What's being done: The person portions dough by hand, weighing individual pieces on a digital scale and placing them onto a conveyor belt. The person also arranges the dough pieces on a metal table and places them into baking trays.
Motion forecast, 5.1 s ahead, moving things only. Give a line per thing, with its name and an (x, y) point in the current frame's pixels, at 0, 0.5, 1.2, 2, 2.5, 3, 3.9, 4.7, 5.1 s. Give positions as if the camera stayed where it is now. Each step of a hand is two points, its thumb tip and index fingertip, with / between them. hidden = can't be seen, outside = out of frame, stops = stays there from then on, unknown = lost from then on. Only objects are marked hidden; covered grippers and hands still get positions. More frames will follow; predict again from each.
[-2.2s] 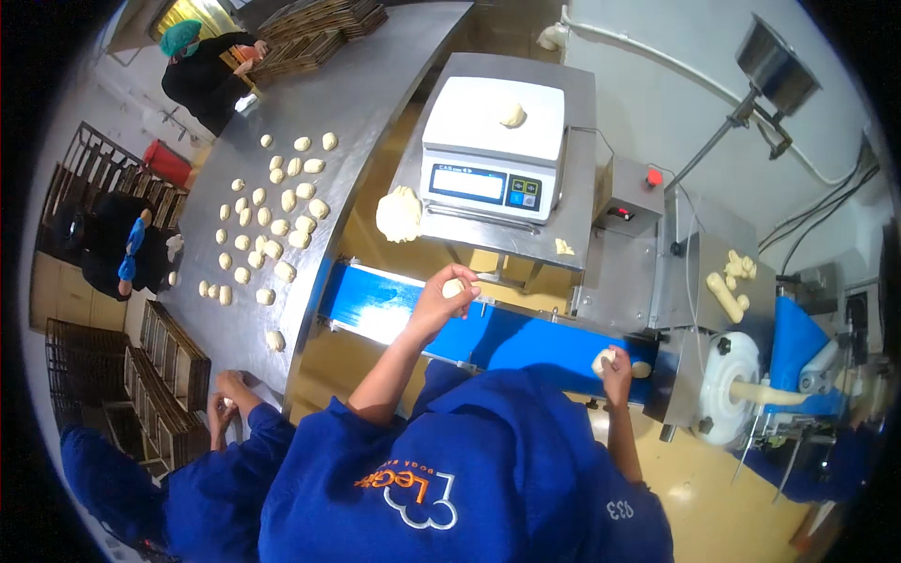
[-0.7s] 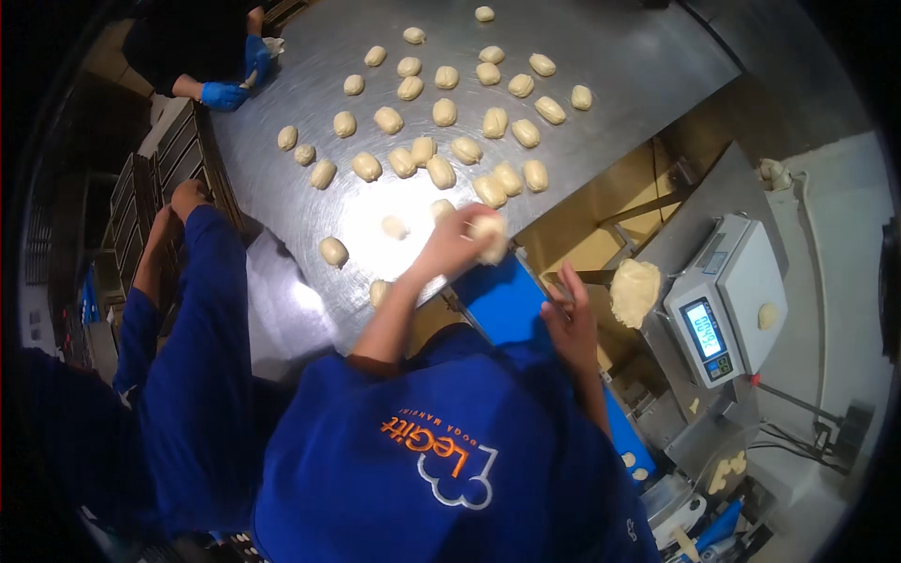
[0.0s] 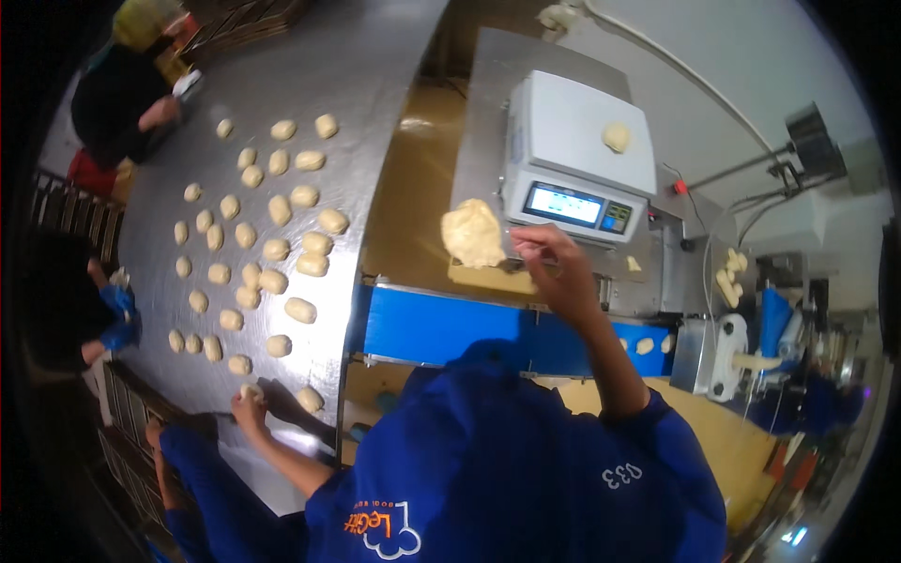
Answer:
dough piece: (617, 137) (617, 137) (562, 168) (481, 251) (483, 265) (445, 249) (499, 258) (301, 300) (301, 300)
dough piece: (252, 393) (577, 115) (594, 121) stops
left hand: (249, 388)/(245, 386) (579, 127)/(565, 78) (531, 143)/(549, 119) (485, 235)/(485, 201) (486, 252)/(504, 206) (429, 219)/(438, 216) (499, 234)/(506, 224) (266, 291)/(274, 292) (270, 356)/(255, 354)
right hand: (526, 253)/(518, 237) (591, 348)/(584, 334) (647, 313)/(643, 305) (514, 276)/(510, 268) (511, 278)/(509, 257) (505, 271)/(505, 251) (538, 307)/(522, 284) (456, 329)/(448, 311) (472, 327)/(466, 305)

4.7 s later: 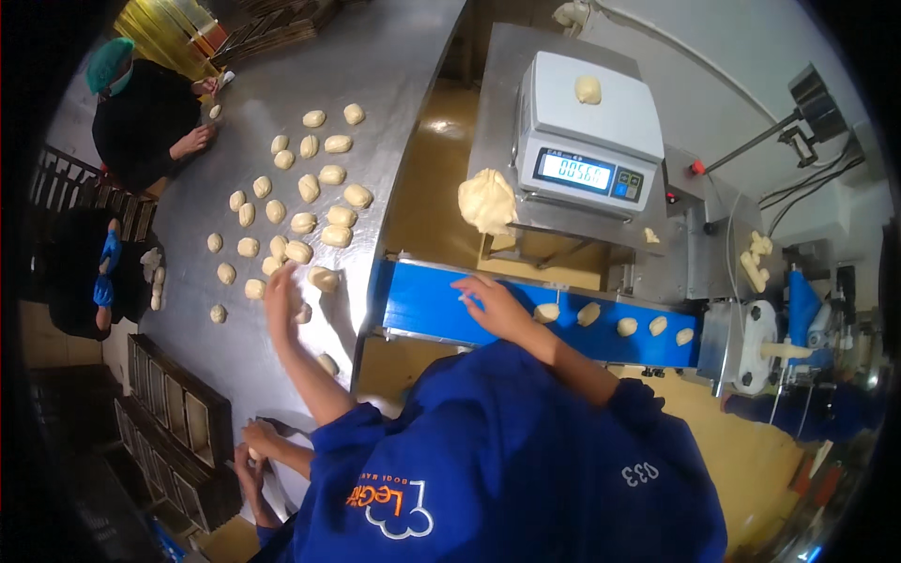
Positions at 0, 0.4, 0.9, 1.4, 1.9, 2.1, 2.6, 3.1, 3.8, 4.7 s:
dough piece: (588, 90) (588, 90) (588, 90) (588, 90) (556, 86) (543, 84) hidden hidden hidden hidden
dough piece: (546, 312) (546, 312) (504, 303) (465, 295) (560, 295) (523, 299) (600, 312) (594, 313) (365, 343) hidden
dough piece: hidden hidden (497, 289) (497, 289) (497, 289) (497, 289) (458, 298) (522, 334) (264, 354) hidden
dough piece: hidden hidden (582, 306) (582, 306) (582, 306) (582, 306) (582, 306) (550, 308) (220, 351) hidden
left hand: (287, 267)/(294, 269) (290, 339)/(276, 338) (320, 288)/(324, 281) (361, 254)/(330, 237) (589, 88)/(581, 75) (539, 65)/(551, 67) (452, 317)/(453, 299) (530, 346)/(522, 294) (276, 338)/(255, 327) (180, 304)/(165, 316)
right hand: (468, 300)/(460, 281) (486, 301)/(480, 280) (370, 333)/(345, 302) (468, 301)/(457, 284) (545, 314)/(548, 298) (516, 317)/(515, 302) (595, 319)/(595, 300) (592, 311)/(590, 304) (384, 347)/(367, 330) (242, 325)/(224, 320)

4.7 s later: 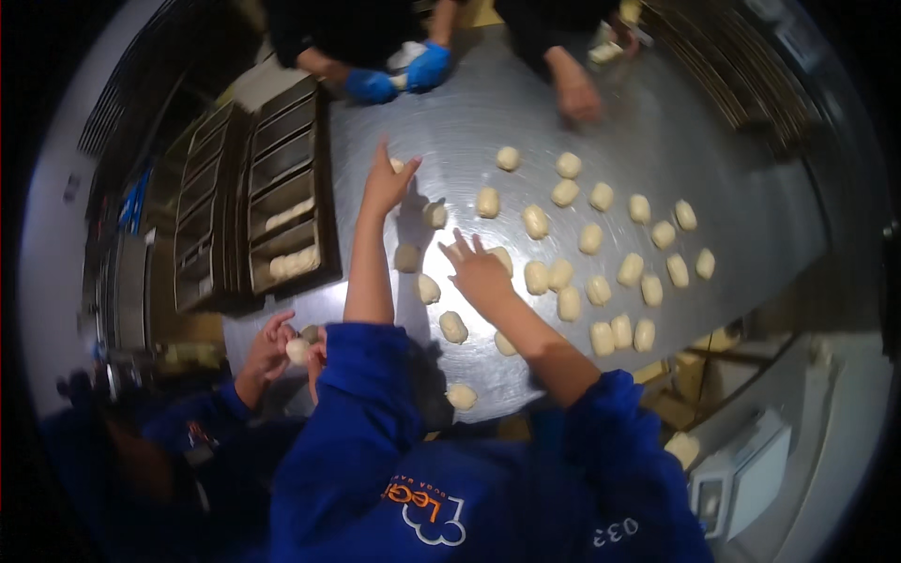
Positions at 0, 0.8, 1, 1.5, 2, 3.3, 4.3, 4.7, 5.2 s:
handful of dough pieces: hidden (597, 527) (605, 562) outside (601, 558) (639, 171) hidden hidden hidden
handful of dough pieces: hidden hidden (596, 514) (589, 529) (615, 501) (463, 113) hidden hidden hidden
dough piece: hidden hidden hidden hidden hidden hidden outside (608, 557) (741, 534)
dough piece: hidden hidden hidden hidden hidden hidden (608, 541) outside (604, 560)
left hand: (412, 160)/(380, 139) (585, 515)/(605, 512) (587, 513)/(604, 513) (582, 531)/(598, 527) (620, 505)/(626, 492) (474, 113)/(461, 106) (620, 502)/(644, 505) (603, 558)/(620, 557) (726, 542)/(751, 538)
right hand: (452, 271)/(441, 244) (592, 530)/(601, 526) (603, 561)/(613, 559) outside (609, 558)/(611, 552) (640, 155)/(645, 153) (603, 536)/(618, 543) (586, 562)/(584, 560) (610, 557)/(604, 561)

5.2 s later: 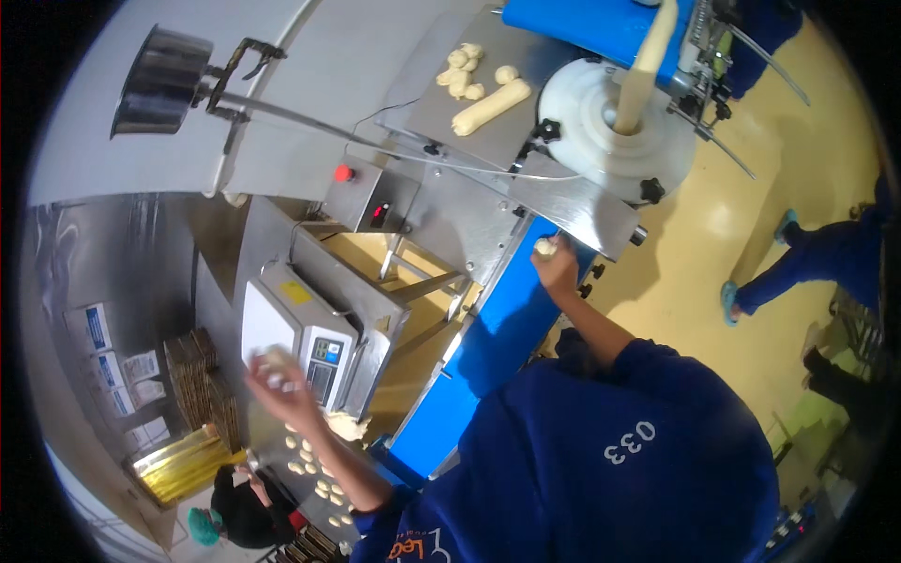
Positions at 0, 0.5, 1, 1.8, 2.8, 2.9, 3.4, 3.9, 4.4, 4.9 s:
dough piece: (277, 366) (254, 347) (254, 347) hidden hidden hidden hidden hidden hidden hidden
dough piece: (545, 249) (549, 337) (519, 340) (460, 345) (406, 552) (399, 555) hidden hidden hidden hidden
dough piece: hidden (563, 234) (566, 240) hidden outside outside hidden hidden hidden hidden
dough piece: hidden hidden hidden hidden hidden hidden hidden (350, 551) (264, 366) (264, 366)
left hand: (297, 360)/(262, 349) (496, 294)/(487, 271) (569, 250)/(560, 237) (264, 329)/(258, 330) outside outside outside (351, 544)/(349, 543) (345, 415)/(328, 383) (341, 425)/(326, 416)
right hand: (531, 254)/(548, 241) (550, 338)/(544, 330) (651, 334)/(641, 328) (463, 337)/(450, 338) (414, 554)/(405, 554) (404, 559)/(395, 557) (411, 517)/(406, 518) (436, 442)/(431, 439) (489, 405)/(479, 402) (489, 358)/(468, 349)

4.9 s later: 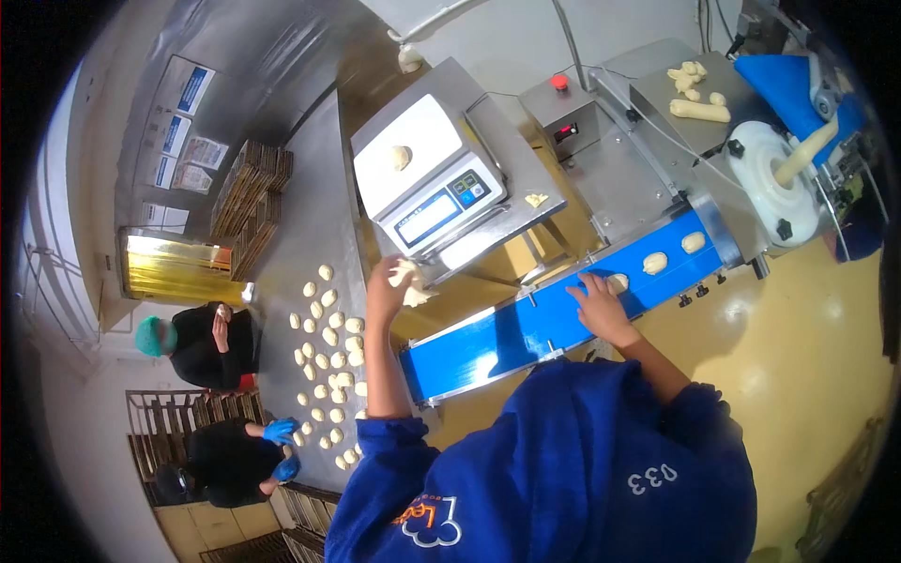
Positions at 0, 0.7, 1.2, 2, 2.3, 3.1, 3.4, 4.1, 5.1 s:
dough piece: (400, 158) (391, 162) (414, 295) (398, 311) (366, 393) hidden hidden hidden hidden
dough piece: hidden hidden hidden hidden (422, 379) (531, 323) (561, 315) (632, 288) (410, 136)
left hand: (410, 274)/(400, 258) (398, 167)/(395, 152) (411, 280)/(413, 272) (391, 294)/(402, 280) (361, 380)/(365, 377) (295, 431)/(284, 430) (447, 345)/(447, 332) (600, 298)/(584, 280) (491, 379)/(494, 367)
right hand: (584, 306)/(573, 286) (591, 305)/(587, 290) (448, 283)/(449, 282) (404, 328)/(405, 300) (367, 402)/(360, 392) (529, 338)/(513, 325) (561, 312)/(561, 298) (639, 278)/(627, 274) (607, 261)/(596, 247)

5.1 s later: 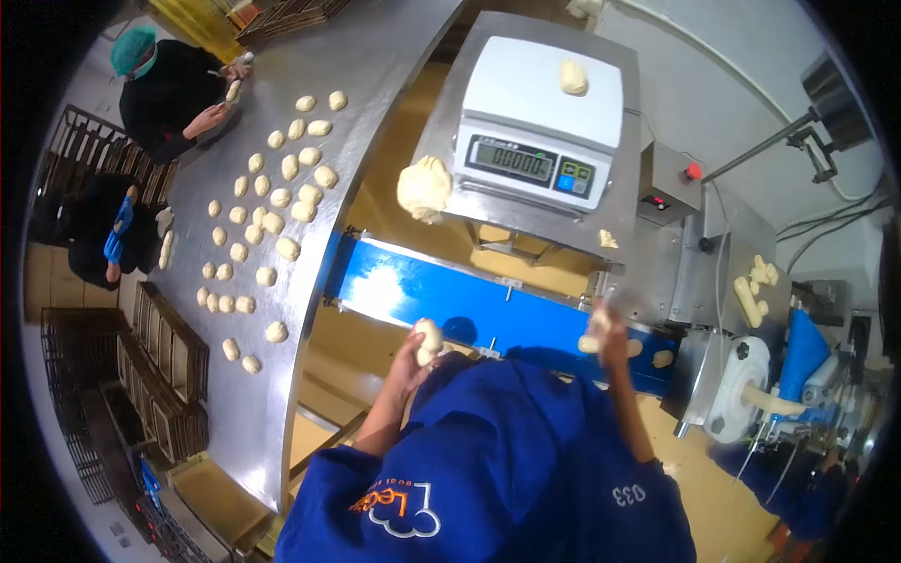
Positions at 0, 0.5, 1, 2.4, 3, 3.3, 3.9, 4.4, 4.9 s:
handful of dough pieces: (427, 341) (449, 319) (262, 290) hidden hidden hidden hidden hidden hidden
dough piece: (590, 342) (574, 336) (390, 270) hidden hidden hidden hidden hidden hidden
handful of dough pieces: hidden hidden hidden hidden (576, 327) (606, 343) (443, 291) (191, 291) (194, 250)
handful of dough pieces: hidden hidden hidden (568, 328) (646, 359) (634, 354) (510, 329) hidden hidden
left hand: (420, 333)/(427, 321) (451, 314)/(457, 303) (254, 289)/(261, 282) (300, 163)/(261, 148) (576, 336)/(585, 316) (602, 358)/(602, 326) (447, 292)/(458, 282) (189, 291)/(192, 282) (191, 247)/(191, 254)
right hand: (596, 322)/(599, 304) (574, 344)/(572, 323) (387, 272)/(387, 247) (538, 337)/(544, 306) (649, 357)/(653, 373) (629, 346)/(643, 350) (513, 320)/(500, 312) (319, 81)/(330, 80) (242, 173)/(239, 157)

